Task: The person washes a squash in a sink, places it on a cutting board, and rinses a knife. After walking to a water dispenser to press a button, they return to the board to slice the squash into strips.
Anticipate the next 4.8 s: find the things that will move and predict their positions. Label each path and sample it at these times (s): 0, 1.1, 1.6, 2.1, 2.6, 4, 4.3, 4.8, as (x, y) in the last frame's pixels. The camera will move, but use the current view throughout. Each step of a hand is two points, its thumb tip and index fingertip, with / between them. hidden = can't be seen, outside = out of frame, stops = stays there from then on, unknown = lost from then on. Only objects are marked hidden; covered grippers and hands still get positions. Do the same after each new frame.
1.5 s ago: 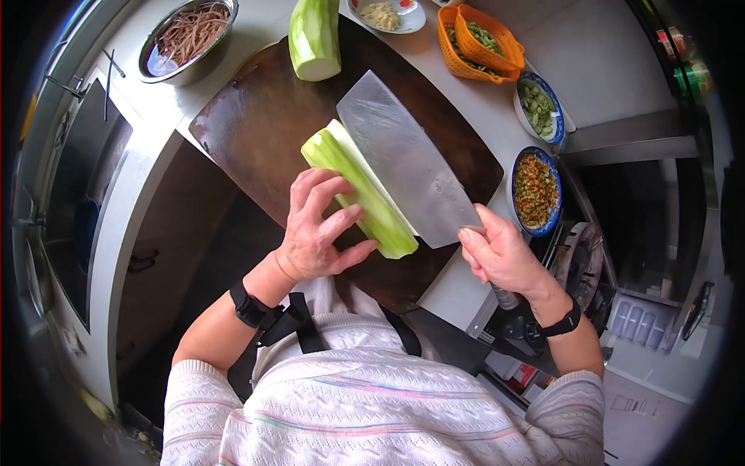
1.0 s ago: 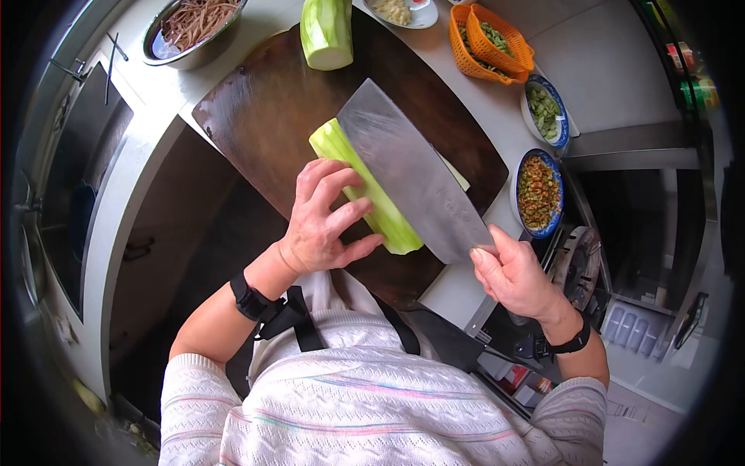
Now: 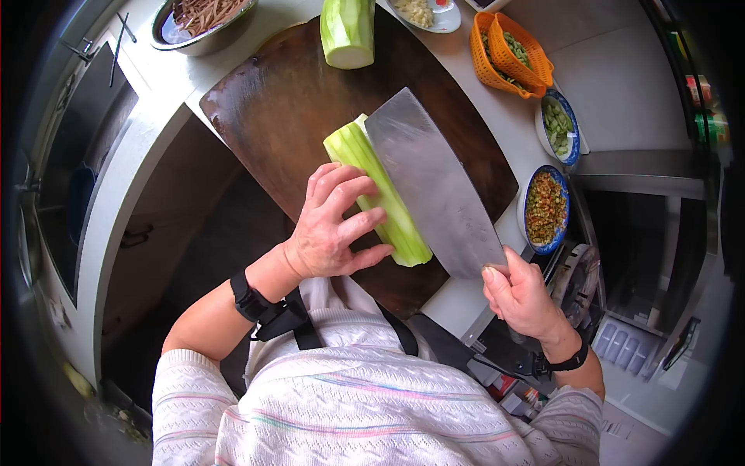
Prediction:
steel cleaver: (433, 184) (407, 181) (391, 176) (425, 183) (411, 182) (413, 175) (405, 181) (405, 185)
peeled squash section: (378, 193) (375, 196) (378, 204) (378, 206) (372, 207) (371, 206) stops
right hand: (482, 274)/(494, 276) (457, 259)/(468, 255) (431, 249)/(441, 244) (471, 271)/(479, 269) (460, 264)/(476, 266) (459, 256)/(474, 260) (456, 261)/(471, 266) (454, 261)/(471, 267)

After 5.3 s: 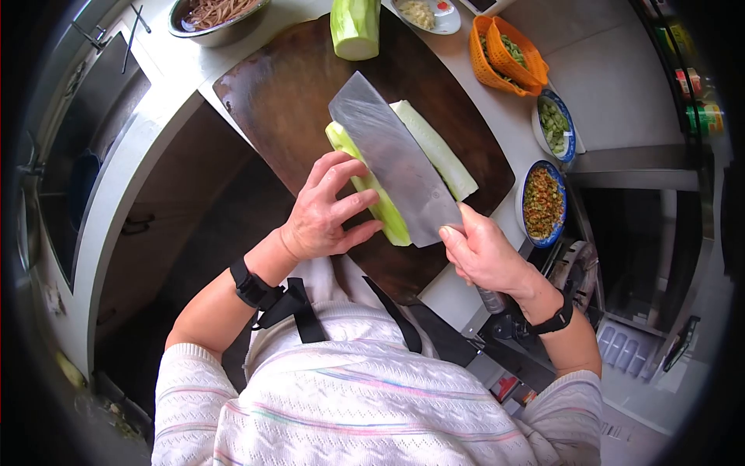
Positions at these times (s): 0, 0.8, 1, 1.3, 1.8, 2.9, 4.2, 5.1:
steel cleaver: (393, 161) (417, 177) (462, 165) (495, 155) (501, 159) (519, 178) (500, 146) (500, 146)
peeled squash section: (369, 186) (364, 193) (369, 193) (369, 201) (390, 210) (385, 188) (357, 193) (350, 201)
narrow squash slice: (436, 149) (436, 149) (436, 149) (436, 149) (436, 149) (436, 149) (436, 149) (417, 156)
pale squash slice: (403, 166) (403, 166) (403, 166) (403, 166) (415, 205) (408, 180) (416, 162) (384, 170)
wide squash slice: hidden (411, 182) (411, 182) (411, 182) (413, 205) (415, 192) (377, 183) (368, 192)
left hand: (373, 222)/(377, 196) (367, 226)/(379, 204) (363, 219)/(386, 201) (357, 205)/(389, 200) (385, 201)/(452, 202) (381, 190)/(426, 173) (361, 210)/(404, 205) (342, 209)/(395, 198)
right hand: (440, 233)/(457, 238) (450, 246)/(458, 247) (472, 245)/(480, 252) (496, 237)/(503, 252) (496, 219)/(497, 221) (502, 231)/(503, 237) (448, 189)/(448, 190) (438, 221)/(447, 212)

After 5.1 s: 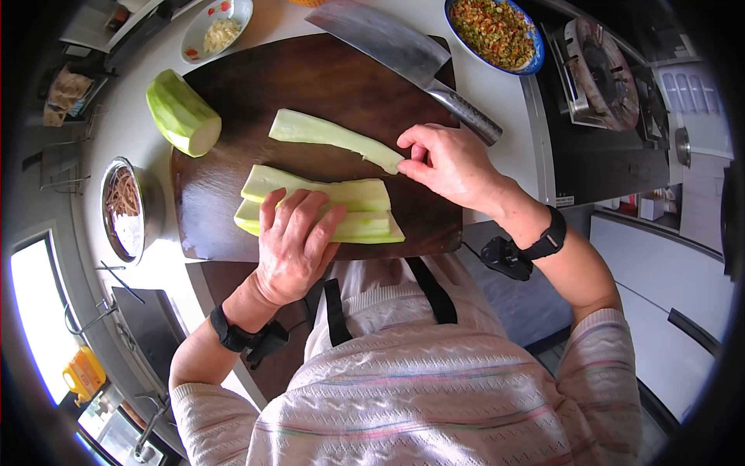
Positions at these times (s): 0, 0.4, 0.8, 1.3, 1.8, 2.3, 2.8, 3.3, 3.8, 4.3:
steel cleaver: (384, 44) (384, 44) (384, 44) (384, 44) (384, 44) (412, 49) (366, 101) (397, 59) (376, 45) (373, 51)
narrow squash slice: (335, 135) (334, 132) (335, 129) (335, 129) (335, 129) (373, 144) (351, 153) (332, 146) (281, 166) (281, 166)
pale squash slice: (317, 189) (317, 189) (316, 187) (322, 164) (338, 162) (352, 128) (346, 141) (319, 149) (282, 154) (282, 154)
small squash end pieces: hidden hidden hidden hidden hidden hidden hidden (383, 128) (383, 128) (365, 105)
left hand: (325, 245)/(339, 208) (324, 247)/(338, 212) (324, 246)/(339, 211) (320, 252)/(338, 218) (315, 208)/(332, 168) (334, 154)/(352, 113) (335, 165)/(342, 130) (317, 165)/(334, 128) (363, 155)/(383, 113) (360, 122)/(380, 98)
right hand: (406, 165)/(407, 148) (401, 163)/(406, 154) (389, 203)/(378, 179) (390, 178)/(396, 180) (465, 128)/(460, 90) (466, 153)/(467, 116) (421, 220)/(421, 180) (458, 179)/(456, 147) (440, 110)/(436, 79) (428, 122)/(422, 93)

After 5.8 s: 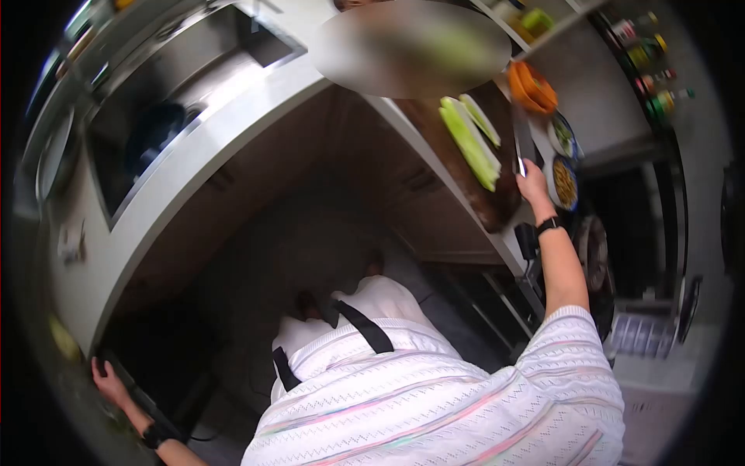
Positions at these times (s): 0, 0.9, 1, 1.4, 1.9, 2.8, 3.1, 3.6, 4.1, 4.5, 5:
steel cleaver: (521, 134) (540, 159) (541, 157) (541, 159) (544, 163) (519, 150) (544, 150) (525, 135) (516, 125) (517, 136) (510, 137)
wide squash slice: (475, 137) (476, 147) (480, 144) (478, 143) (489, 141) (478, 140) (470, 142) (466, 125) (466, 125) (466, 125) hidden
small squash end piece: hidden hidden hidden hidden hidden hidden (520, 156) (520, 154) (520, 152) (211, 284) hidden
left hand: (103, 361)/(93, 355) (477, 141)/(489, 142) (481, 139)/(496, 141) (485, 131)/(487, 131) (507, 137)/(501, 138) (504, 138)/(499, 139) (488, 141)/(491, 141) (503, 171)/(506, 169) (513, 163)/(516, 148) (217, 293)/(204, 270) (123, 440)/(112, 436)
right hand: (519, 173)/(523, 158) (547, 196)/(545, 182) (546, 196)/(544, 182) (545, 198)/(543, 185) (544, 193)/(542, 186) (521, 188)/(521, 180) (542, 172)/(548, 161) (523, 174)/(528, 158) (519, 175)/(521, 158) (522, 168)/(526, 155) (522, 168)/(524, 149)

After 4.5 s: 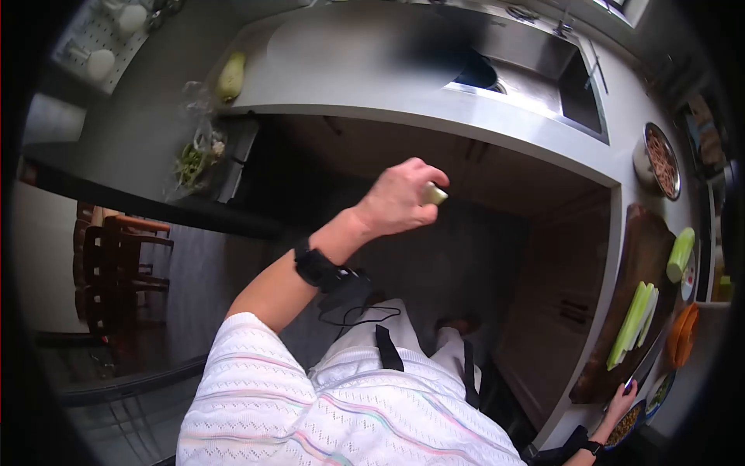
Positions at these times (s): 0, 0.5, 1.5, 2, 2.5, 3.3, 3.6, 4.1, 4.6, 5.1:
left hand: (432, 204)/(442, 182) (180, 162)/(175, 149) (172, 333)/(170, 329) (137, 272)/(136, 269) (130, 273)/(131, 274) (115, 179)/(116, 178) (116, 170)/(116, 170) (105, 116)/(103, 113) (99, 93)/(95, 91) (100, 88)/(94, 88)
right hand: (624, 385)/(634, 379) (628, 381)/(643, 370) (188, 259)/(185, 251) (127, 238)/(125, 236) (108, 202)/(108, 200) (114, 120)/(114, 118) (111, 110)/(110, 108) (116, 79)/(116, 77) (97, 76)/(94, 75) (94, 72)/(92, 70)

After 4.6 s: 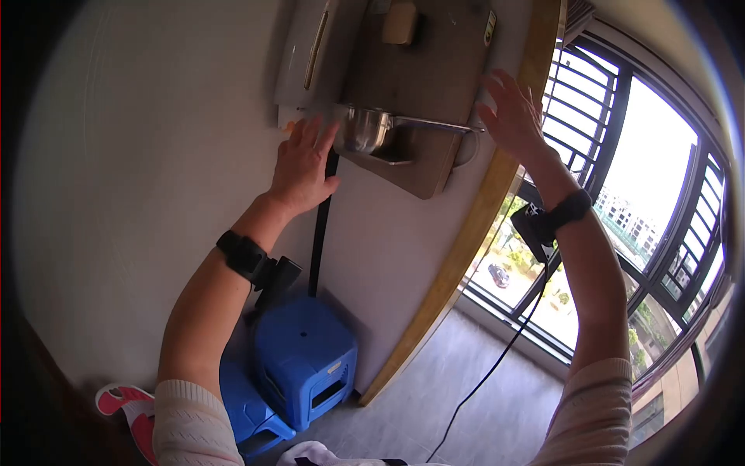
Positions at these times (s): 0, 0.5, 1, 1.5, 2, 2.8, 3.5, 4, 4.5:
left hand: (331, 178)/(335, 124) (348, 156)/(339, 102) (343, 155)/(339, 102) (349, 210)/(351, 166) outside/(505, 461) unknown
right hand: (480, 108)/(480, 78) (432, 52)/(437, 31) (463, 61)/(468, 37) (493, 314)/(503, 283) unknown

